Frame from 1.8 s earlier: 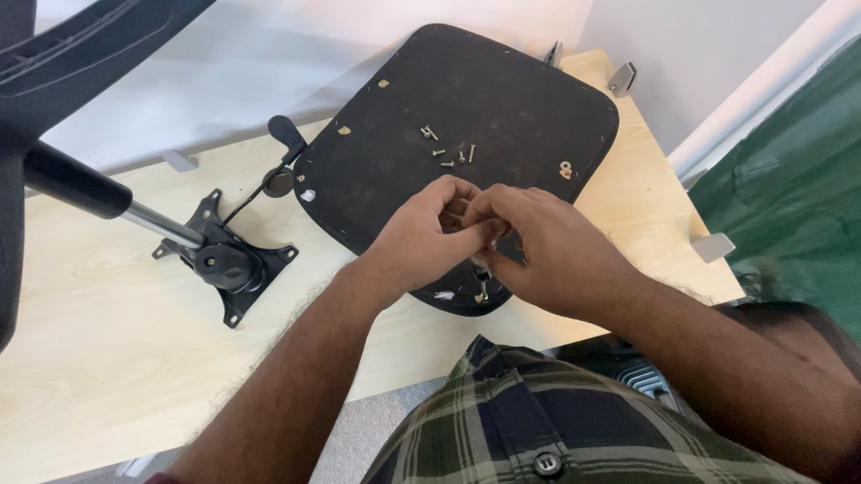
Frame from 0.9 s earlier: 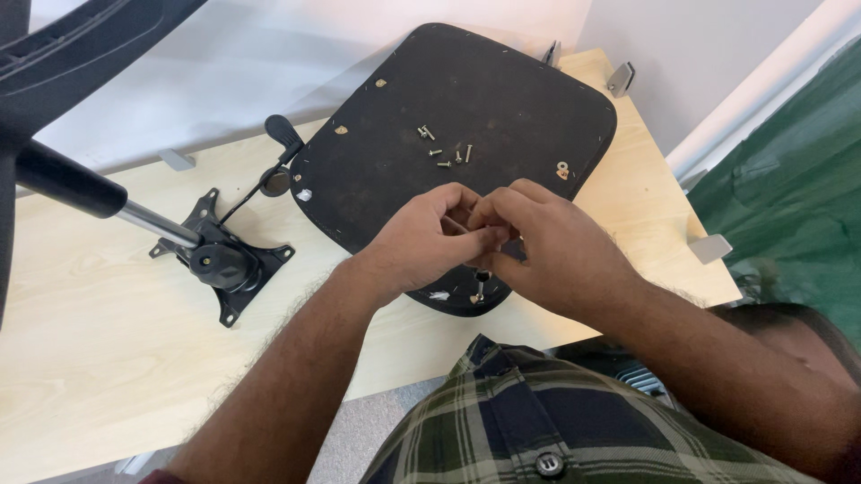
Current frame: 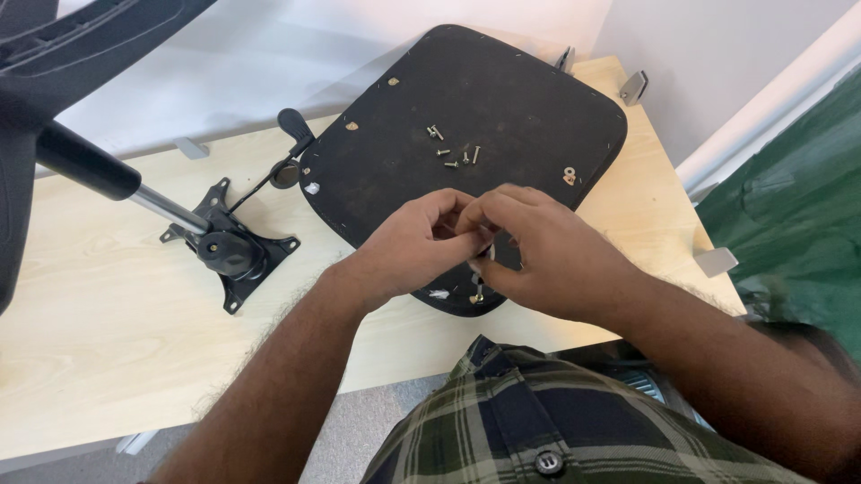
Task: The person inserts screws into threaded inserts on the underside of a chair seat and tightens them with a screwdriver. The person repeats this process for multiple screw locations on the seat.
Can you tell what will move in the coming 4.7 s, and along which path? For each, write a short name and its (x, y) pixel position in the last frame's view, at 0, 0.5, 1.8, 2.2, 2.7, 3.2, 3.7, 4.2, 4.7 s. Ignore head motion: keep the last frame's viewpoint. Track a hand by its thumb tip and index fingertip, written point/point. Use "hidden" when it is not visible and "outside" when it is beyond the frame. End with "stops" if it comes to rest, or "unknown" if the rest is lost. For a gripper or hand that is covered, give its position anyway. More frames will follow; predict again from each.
left hand: (488, 239)/(485, 223) (499, 239)/(491, 225) (494, 231)/(497, 201) (500, 236)/(473, 224) (502, 235)/(470, 230) (503, 224)/(479, 224) (502, 234)/(492, 222) (504, 228)/(495, 224) (494, 226)/(490, 208)
right hand: (475, 267)/(466, 236) (494, 261)/(478, 235) (492, 249)/(474, 228) (494, 254)/(479, 226) (489, 264)/(479, 231) (480, 268)/(483, 227) (492, 254)/(488, 220) (492, 255)/(489, 223) (482, 255)/(481, 209)

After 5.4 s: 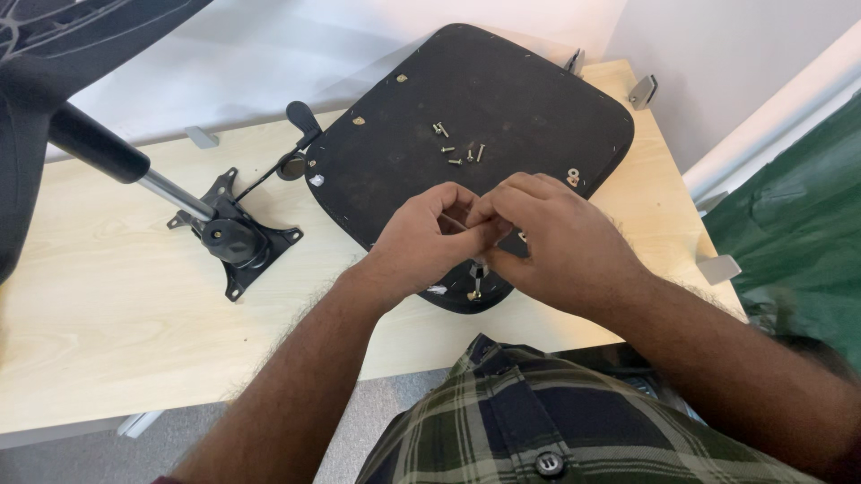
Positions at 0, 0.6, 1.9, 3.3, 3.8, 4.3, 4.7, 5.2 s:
left hand: (496, 233)/(479, 224) (488, 230)/(483, 209) (494, 237)/(480, 223) (489, 244)/(492, 221) (494, 237)/(487, 216) (492, 243)/(494, 223) (498, 245)/(488, 233) (489, 241)/(495, 232)

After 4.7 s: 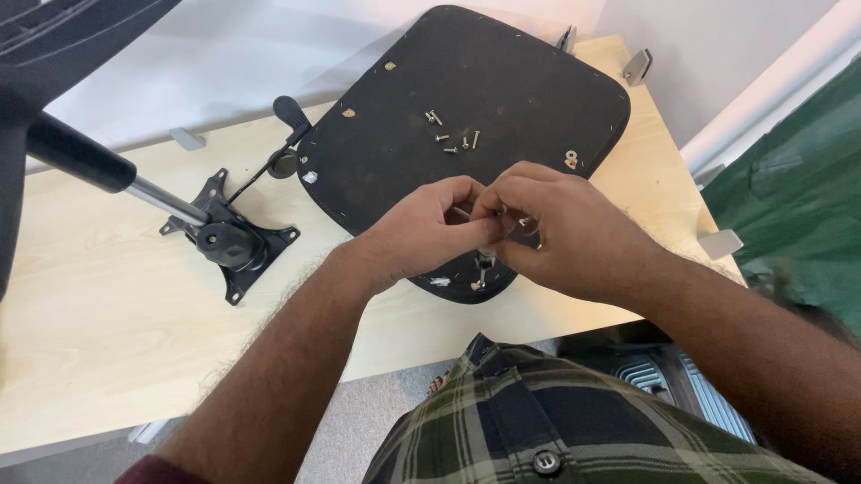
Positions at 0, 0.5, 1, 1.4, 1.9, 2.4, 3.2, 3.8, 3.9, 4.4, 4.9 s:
left hand: (502, 230)/(491, 218) (493, 226)/(499, 216) (505, 228)/(498, 212) (504, 234)/(497, 217) (500, 235)/(491, 215) (503, 239)/(488, 220) (483, 235)/(499, 213) (489, 234)/(481, 216) (497, 236)/(473, 229) (508, 243)/(495, 216) (473, 288)/(472, 259)
right hand: (493, 250)/(490, 229) (490, 249)/(491, 224) (504, 256)/(480, 223) (496, 256)/(486, 222) (486, 255)/(487, 222) (487, 263)/(481, 227) (476, 257)/(477, 220) (473, 262)/(472, 219) (474, 258)/(474, 228) (479, 263)/(496, 219) (482, 267)/(491, 222)

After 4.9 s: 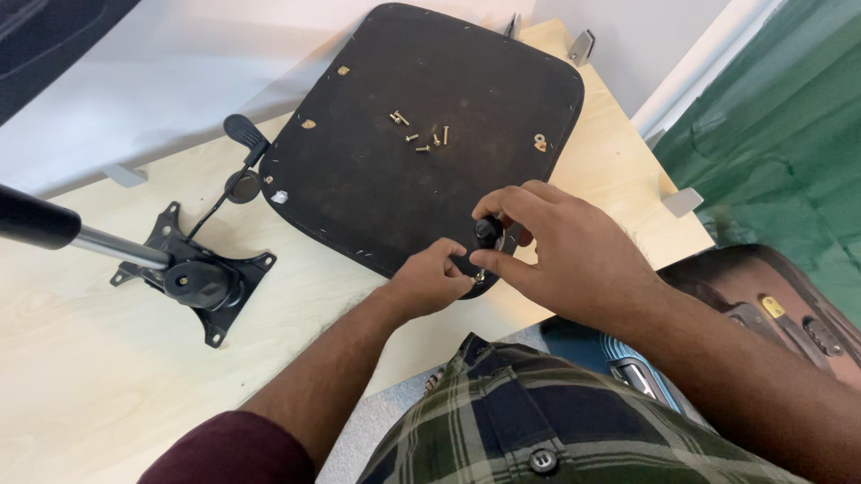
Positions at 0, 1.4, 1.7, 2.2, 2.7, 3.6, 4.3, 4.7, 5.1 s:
black-handled screwdriver: (487, 238) (503, 226) (504, 224) (510, 218) (514, 215) (521, 213) (511, 222) (495, 231) (495, 236)
left hand: (464, 284)/(458, 255) (480, 276)/(456, 282) (474, 281)/(474, 285) (468, 281)/(469, 282) (484, 268)/(456, 280) (482, 270)/(469, 269) (465, 273)/(466, 274) stops
right hand: (480, 264)/(482, 217) (498, 247)/(496, 206) (500, 246)/(499, 202) (503, 240)/(508, 196) (507, 237)/(511, 195) (515, 235)/(522, 195) (505, 244)/(510, 200) (485, 250)/(493, 204) (486, 251)/(493, 209)

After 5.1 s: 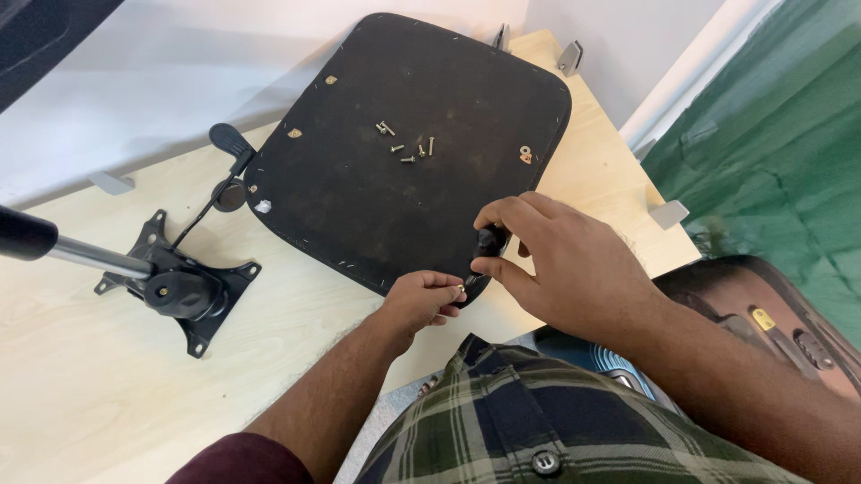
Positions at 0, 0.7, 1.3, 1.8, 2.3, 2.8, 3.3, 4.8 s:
right hand: (477, 265)/(485, 223) (474, 266)/(486, 223) (475, 266)/(486, 221) (472, 267)/(486, 224) (476, 265)/(491, 221) (476, 261)/(490, 215) (478, 258)/(493, 214) (476, 271)/(473, 240)

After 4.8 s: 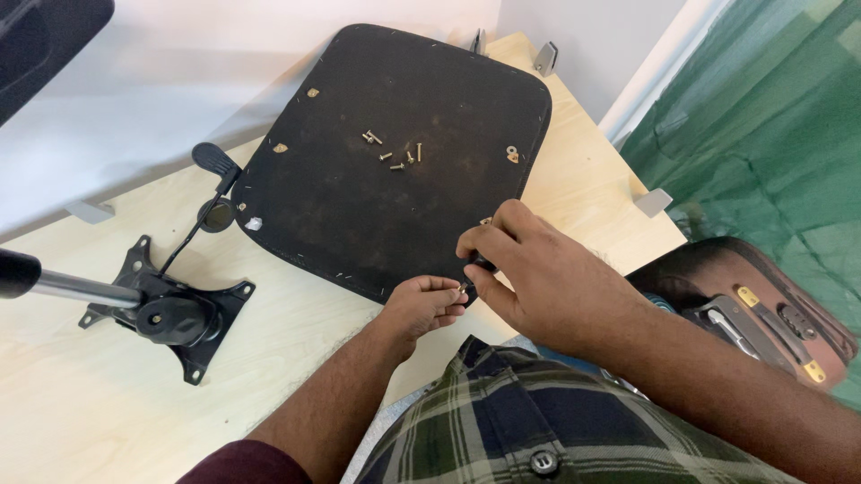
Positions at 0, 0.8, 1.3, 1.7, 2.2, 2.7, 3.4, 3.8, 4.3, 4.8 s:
black-handled screwdriver: (480, 263) (474, 272) (476, 265) (478, 265) (483, 262) (477, 265) (499, 227) stops
right hand: (473, 277)/(468, 246) (465, 289)/(458, 244) (475, 274)/(459, 234) (476, 246)/(487, 234) (486, 243)/(512, 239) (479, 255)/(509, 243) (511, 226)/(509, 200) (501, 237)/(504, 212) stops

